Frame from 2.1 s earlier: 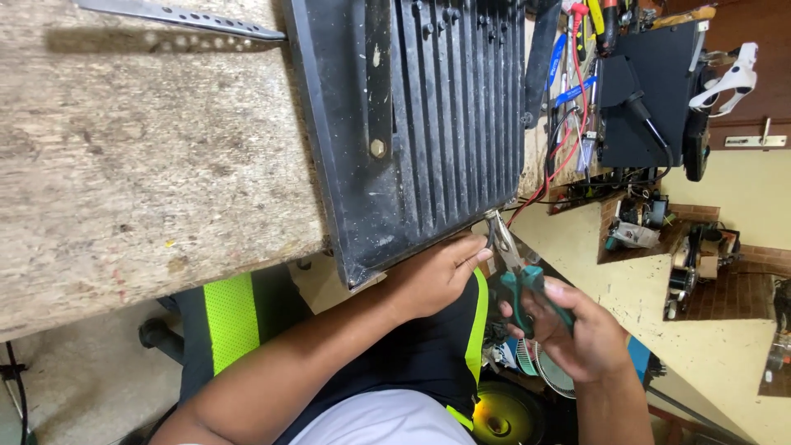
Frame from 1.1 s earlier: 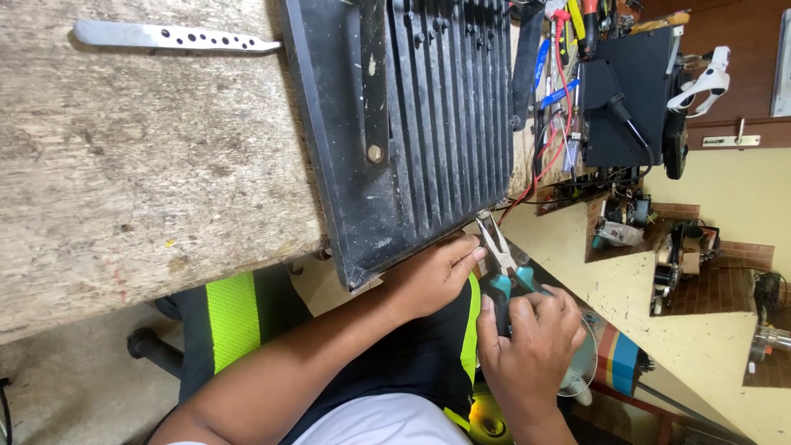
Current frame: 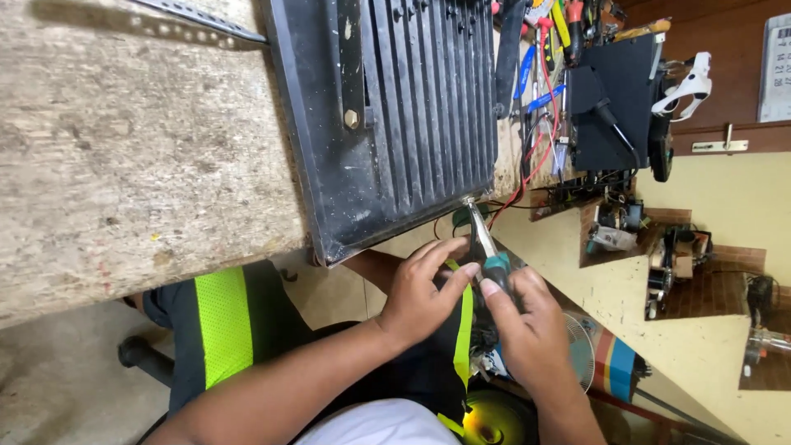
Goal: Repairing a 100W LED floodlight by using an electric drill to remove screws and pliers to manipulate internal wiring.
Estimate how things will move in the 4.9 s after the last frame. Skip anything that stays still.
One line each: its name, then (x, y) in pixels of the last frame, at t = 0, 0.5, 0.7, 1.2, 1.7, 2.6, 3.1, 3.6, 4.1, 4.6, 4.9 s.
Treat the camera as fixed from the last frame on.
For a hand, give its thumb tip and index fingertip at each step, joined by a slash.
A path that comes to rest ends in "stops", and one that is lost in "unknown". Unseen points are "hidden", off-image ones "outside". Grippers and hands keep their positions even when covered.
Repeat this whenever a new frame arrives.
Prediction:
left hand: (473, 267)/(468, 246) (473, 261)/(485, 256) (478, 253)/(485, 260) (477, 254)/(483, 241) (470, 257)/(464, 211) (466, 255)/(470, 222) (467, 258)/(465, 208) stops
right hand: (490, 287)/(491, 306) (471, 293)/(497, 302) (469, 290)/(495, 301) (516, 274)/(494, 287) (508, 284)/(509, 310) (484, 287)/(502, 315) (498, 282)/(497, 304) (479, 290)/(500, 308) (502, 280)/(494, 301) (478, 288)/(498, 306) (485, 286)/(502, 312)

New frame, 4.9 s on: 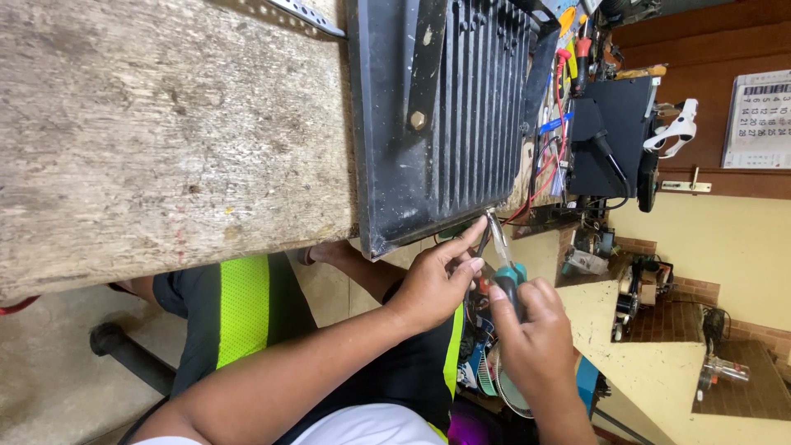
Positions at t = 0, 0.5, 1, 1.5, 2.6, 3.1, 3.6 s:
teal-handled needle-nose pliers: (508, 268) (509, 269) (513, 268) (508, 268) (509, 266) (523, 270) (525, 265)
left hand: (479, 262)/(484, 216) (479, 261)/(484, 214) (476, 259)/(480, 213) (474, 260)/(468, 212) (455, 254)/(453, 209) (463, 255)/(458, 210) (467, 254)/(460, 207)
right hand: (495, 293)/(509, 318) (529, 282)/(498, 286) (495, 290)/(512, 314) (490, 296)/(500, 306) (494, 292)/(499, 296) (519, 285)/(517, 312) (511, 290)/(519, 309)

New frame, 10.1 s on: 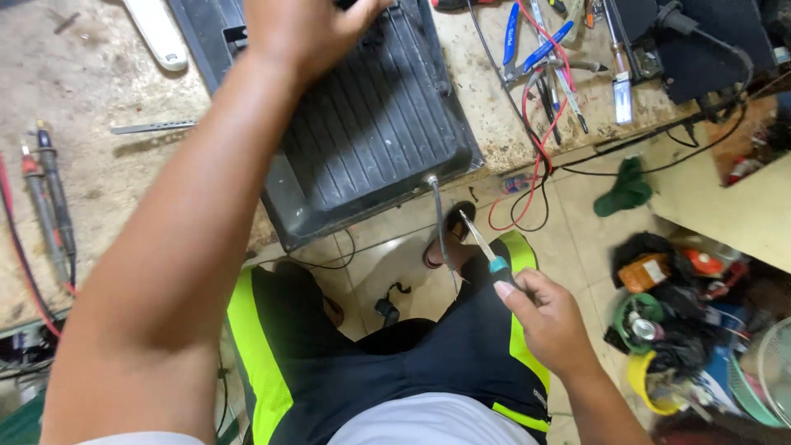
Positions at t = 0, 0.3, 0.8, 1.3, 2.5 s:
teal-handled needle-nose pliers: (496, 262) (519, 256) (532, 230) (508, 126) (509, 126)
right hand: (504, 286)/(527, 309) (518, 276)/(535, 300) (523, 249)/(524, 271) (485, 156)/(503, 151) (438, 197)/(435, 201)

